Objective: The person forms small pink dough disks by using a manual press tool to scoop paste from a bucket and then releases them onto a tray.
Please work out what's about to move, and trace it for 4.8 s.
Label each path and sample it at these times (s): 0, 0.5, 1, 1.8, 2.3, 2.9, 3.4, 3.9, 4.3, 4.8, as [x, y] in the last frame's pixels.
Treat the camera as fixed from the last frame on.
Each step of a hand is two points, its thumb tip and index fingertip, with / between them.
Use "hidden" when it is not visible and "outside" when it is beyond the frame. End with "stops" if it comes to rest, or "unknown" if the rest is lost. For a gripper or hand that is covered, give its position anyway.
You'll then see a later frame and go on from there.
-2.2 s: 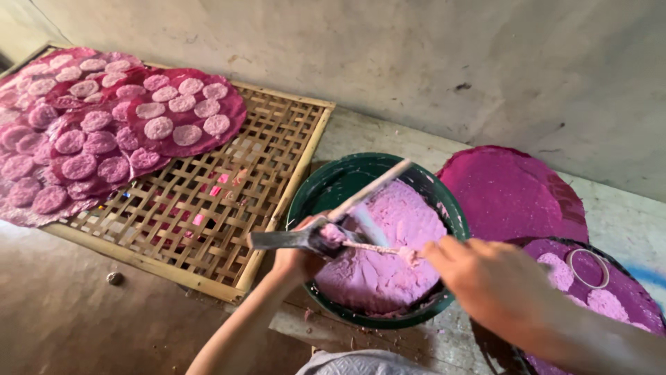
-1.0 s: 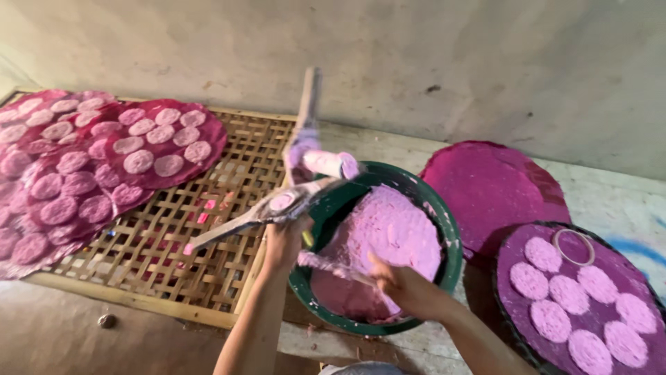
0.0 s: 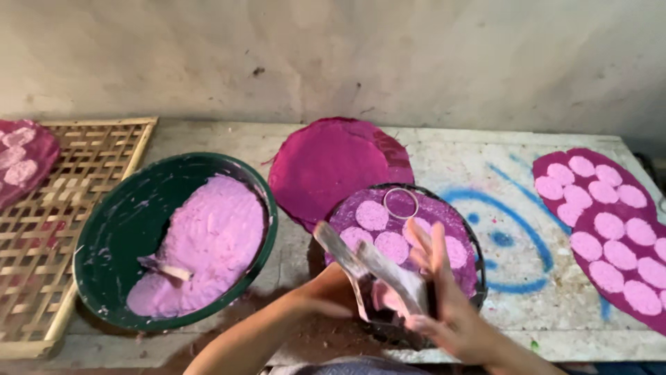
wooden hand press with brass nozzle: [387, 292] [511, 277] [485, 259] [404, 248] [465, 219] [457, 235] [395, 246] [369, 229] [376, 234] [366, 227]
thin ring mold: [401, 203] [401, 203] [369, 244] [366, 255] [364, 262] stops
round black woven tray: [401, 260] [408, 262] [407, 261] [401, 237] [411, 258] [412, 251] stops
magenta mat with pink dough disks: [404, 255] [406, 258] [413, 264] [402, 239] [416, 262] [413, 254] stops
left hand: [385, 311]/[400, 288] [371, 187]/[372, 186] [340, 252]/[337, 240] [327, 198]/[351, 184] [344, 257]/[341, 252] [338, 237]/[325, 218] [316, 205]/[330, 190] [289, 190]/[304, 191] [307, 197]/[318, 197] [297, 182]/[310, 186]
right hand: [425, 326]/[411, 260] [491, 338]/[491, 295] [478, 324]/[480, 316] [454, 261]/[428, 289] [514, 245]/[464, 251] [505, 260]/[458, 275] [447, 255]/[431, 277] [407, 235]/[412, 271] [408, 239]/[428, 279] [397, 242]/[411, 274]

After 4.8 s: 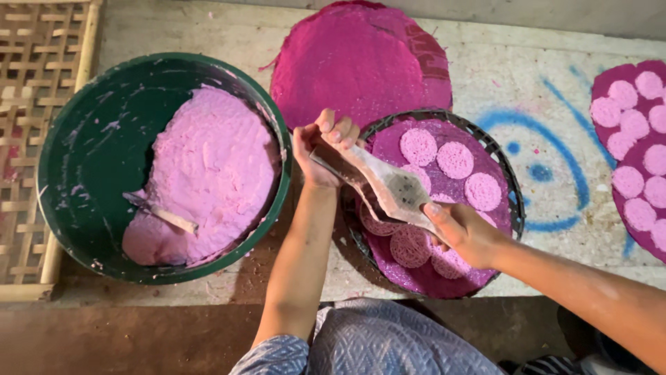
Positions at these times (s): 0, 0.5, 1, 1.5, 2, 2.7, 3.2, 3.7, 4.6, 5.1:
wooden hand press with brass nozzle: [395, 190] [397, 194] [374, 108] [312, 89] [352, 96] stops
thin ring mold: [379, 216] [379, 216] [379, 216] [380, 223] [357, 224] [415, 271] stops
round black woven tray: [435, 202] [435, 202] [435, 202] [435, 202] [435, 202] [435, 202] [435, 202] [435, 202] [447, 217] [430, 218]
magenta mat with pink dough disks: [436, 206] [436, 206] [436, 206] [436, 206] [436, 206] [430, 216] [452, 223] [619, 238] [641, 222] [641, 222]
stack of round magenta mats: [360, 73] [360, 73] [360, 73] [360, 73] [360, 73] [360, 73] [360, 73] [360, 73] [360, 73] [378, 99]
left hand: [304, 127]/[322, 133] [315, 132]/[331, 136] [265, 148]/[266, 117] [385, 251]/[373, 196] [359, 244]/[331, 196] [380, 168]/[375, 142] [406, 170]/[421, 158] [568, 176]/[583, 159] [385, 220]/[365, 200] [374, 244]/[353, 217]
right hand: [431, 207]/[440, 241] [437, 205]/[445, 241] [407, 137]/[400, 142] [325, 117]/[349, 103] [511, 162]/[521, 147] [500, 232]/[506, 227] [519, 223]/[521, 223] outside [509, 141]/[507, 132] [434, 89]/[443, 90]

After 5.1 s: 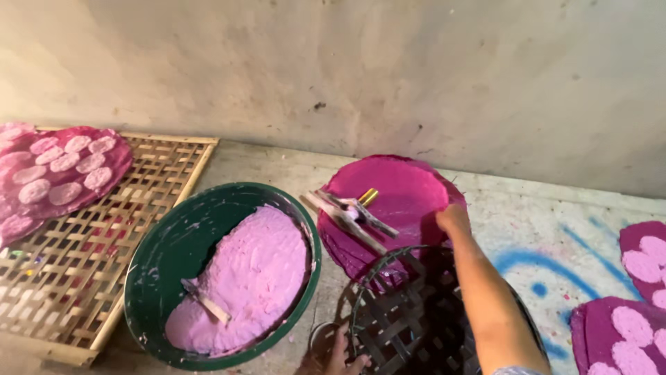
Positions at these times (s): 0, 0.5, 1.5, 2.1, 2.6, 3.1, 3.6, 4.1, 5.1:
wooden hand press with brass nozzle: [351, 216] [351, 216] [347, 215] [345, 217] [345, 215] [348, 228] [348, 228] [348, 228] [444, 248]
thin ring mold: [327, 343] [327, 343] [327, 343] [327, 343] [327, 343] [327, 343] [327, 343] [327, 343] [371, 338]
stack of round magenta mats: [390, 214] [390, 213] [388, 212] [382, 215] [395, 119] [460, 338] [439, 361] [432, 359] [430, 368]
left hand: [367, 348]/[353, 317] [355, 303]/[345, 277] [361, 228]/[369, 210] [360, 224]/[366, 208] [362, 228]/[366, 212] [338, 295]/[365, 298] [367, 330]/[357, 306] [360, 346]/[343, 319] [360, 354]/[367, 347]
right hand: [435, 210]/[446, 210] [436, 214]/[443, 210] [429, 208]/[448, 205] [424, 193]/[430, 186] [451, 80]/[480, 58] outside/[575, 359] outside [485, 335]/[517, 319] [453, 301]/[449, 288]

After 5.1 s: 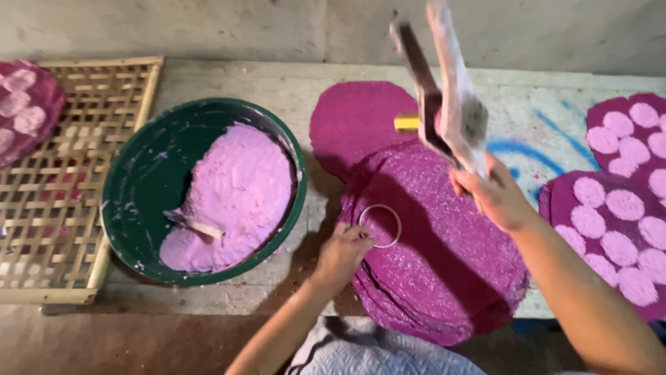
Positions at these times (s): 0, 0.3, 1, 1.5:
wooden hand press with brass nozzle: [450, 120] [428, 224] [396, 217] [393, 207]
left hand: [369, 244]/[375, 237] [334, 168]/[382, 149] [314, 179]/[334, 188] [312, 160]/[334, 173]
right hand: [459, 174]/[453, 166] [478, 233]/[460, 261] [431, 218]/[444, 249] [426, 214]/[429, 229]

